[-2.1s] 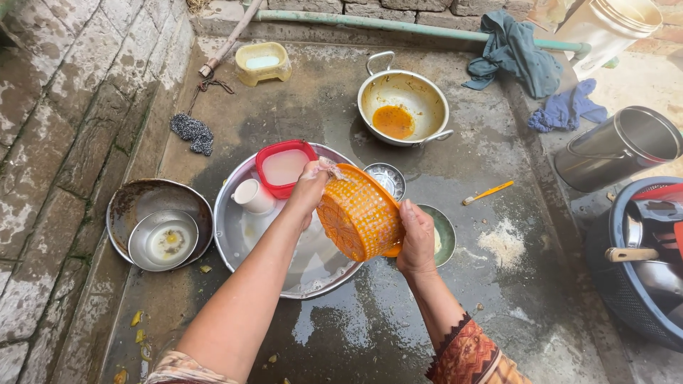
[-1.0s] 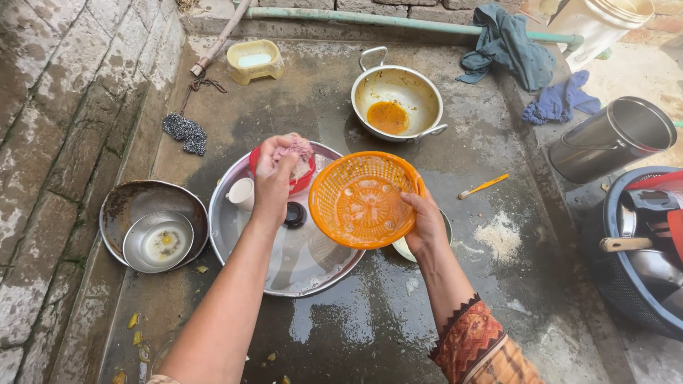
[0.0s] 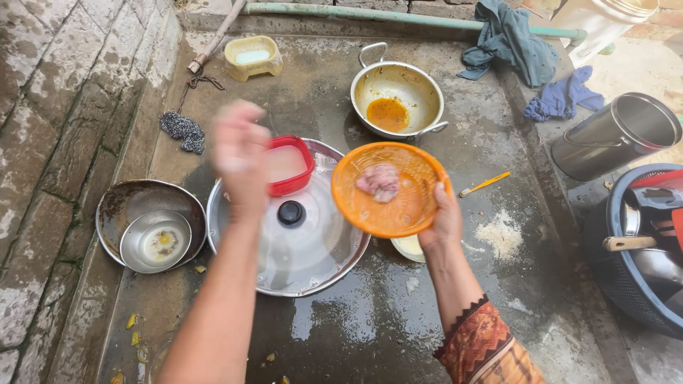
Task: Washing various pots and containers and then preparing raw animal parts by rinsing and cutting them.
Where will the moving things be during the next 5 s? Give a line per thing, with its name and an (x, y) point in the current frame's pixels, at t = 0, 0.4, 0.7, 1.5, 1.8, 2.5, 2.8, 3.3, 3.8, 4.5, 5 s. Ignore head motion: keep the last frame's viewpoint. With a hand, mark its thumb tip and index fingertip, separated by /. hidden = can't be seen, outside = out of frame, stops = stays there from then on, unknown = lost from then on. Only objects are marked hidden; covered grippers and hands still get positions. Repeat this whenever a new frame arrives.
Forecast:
orange plastic strainer basket: (391, 190) (352, 195) (344, 214) (333, 222) (331, 223) (355, 205) (380, 168) stops
red square plastic container: (285, 165) (285, 165) (285, 165) (285, 165) (285, 165) (285, 165) (285, 165) (285, 165) (285, 165) (253, 167) (365, 105)
pink dishwashing rag: (379, 181) (345, 187) (329, 211) (364, 174) (369, 183) (322, 162) (293, 177) (286, 190) (170, 182) (205, 187) (318, 172)
left hand: (251, 134)/(244, 128) (391, 203)/(392, 185) (346, 175)/(346, 172) (362, 197)/(381, 176) (358, 195)/(382, 170) (327, 175)/(331, 152) (304, 176)/(296, 160) (294, 189)/(290, 176) (182, 168)/(173, 163) (198, 170)/(196, 160) (312, 143)/(298, 122)
right hand: (438, 183)/(433, 169) (404, 187)/(402, 173) (382, 192)/(374, 178) (370, 218)/(367, 184) (368, 218)/(363, 185) (382, 196)/(379, 175) (423, 182)/(436, 179) (176, 358)/(145, 345) (360, 153)/(356, 143) (293, 160)/(290, 160) (423, 79)/(399, 92)

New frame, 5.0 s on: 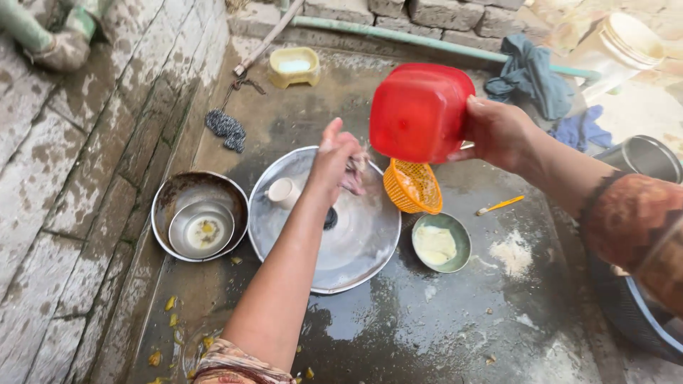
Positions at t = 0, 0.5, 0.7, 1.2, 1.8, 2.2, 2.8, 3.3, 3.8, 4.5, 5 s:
red square plastic container: (422, 113) (516, 194) (511, 213) (519, 206) (516, 202) (511, 207) (515, 204) (512, 209) (509, 210) (502, 205) (495, 199)
pink dishwashing rag: (354, 171) (439, 184) (434, 208) (423, 242) (462, 210) (471, 224) (447, 198) (474, 206) (467, 235) (473, 222) (482, 224)
left hand: (354, 143)/(340, 122) (444, 195)/(459, 160) (436, 216)/(451, 186) (418, 251)/(429, 235) (452, 219)/(456, 207) (474, 237)/(477, 229) (456, 220)/(453, 216) (484, 224)/(484, 221) (485, 242)/(465, 241) (473, 237)/(480, 232) (471, 234)/(476, 228)
right hand: (472, 94)/(445, 104) (548, 178)/(503, 182) (513, 205)/(489, 201) (521, 210)/(512, 199) (507, 201)/(501, 188) (496, 205)/(488, 184) (502, 210)/(500, 179) (498, 202)/(492, 183) (494, 212)/(500, 180) (498, 215)/(503, 196) (485, 219)/(478, 213)

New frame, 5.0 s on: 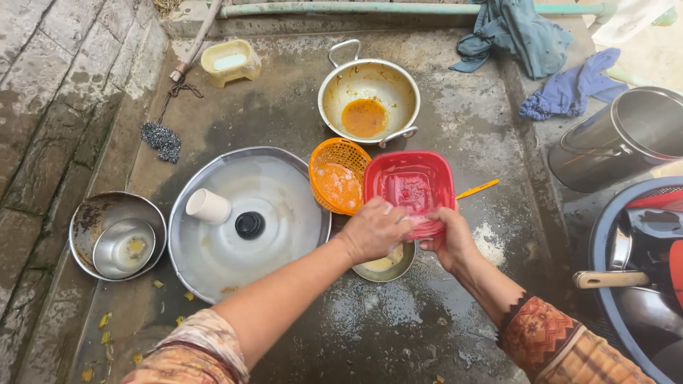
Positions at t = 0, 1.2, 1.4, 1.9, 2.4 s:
red square plastic container: (410, 193) (418, 197) (410, 201) (401, 229) (411, 226)
pink dishwashing rag: (411, 221) (407, 235) (400, 209) (430, 178) (398, 196)
left hand: (399, 233)/(405, 226) (418, 249)/(415, 232) (404, 211)/(413, 203) (425, 202)/(438, 177) (393, 201)/(388, 197)
right hand: (430, 210)/(428, 203) (448, 198)/(438, 190) (439, 198)/(431, 188) (426, 199)/(418, 191) (435, 208)/(421, 188)

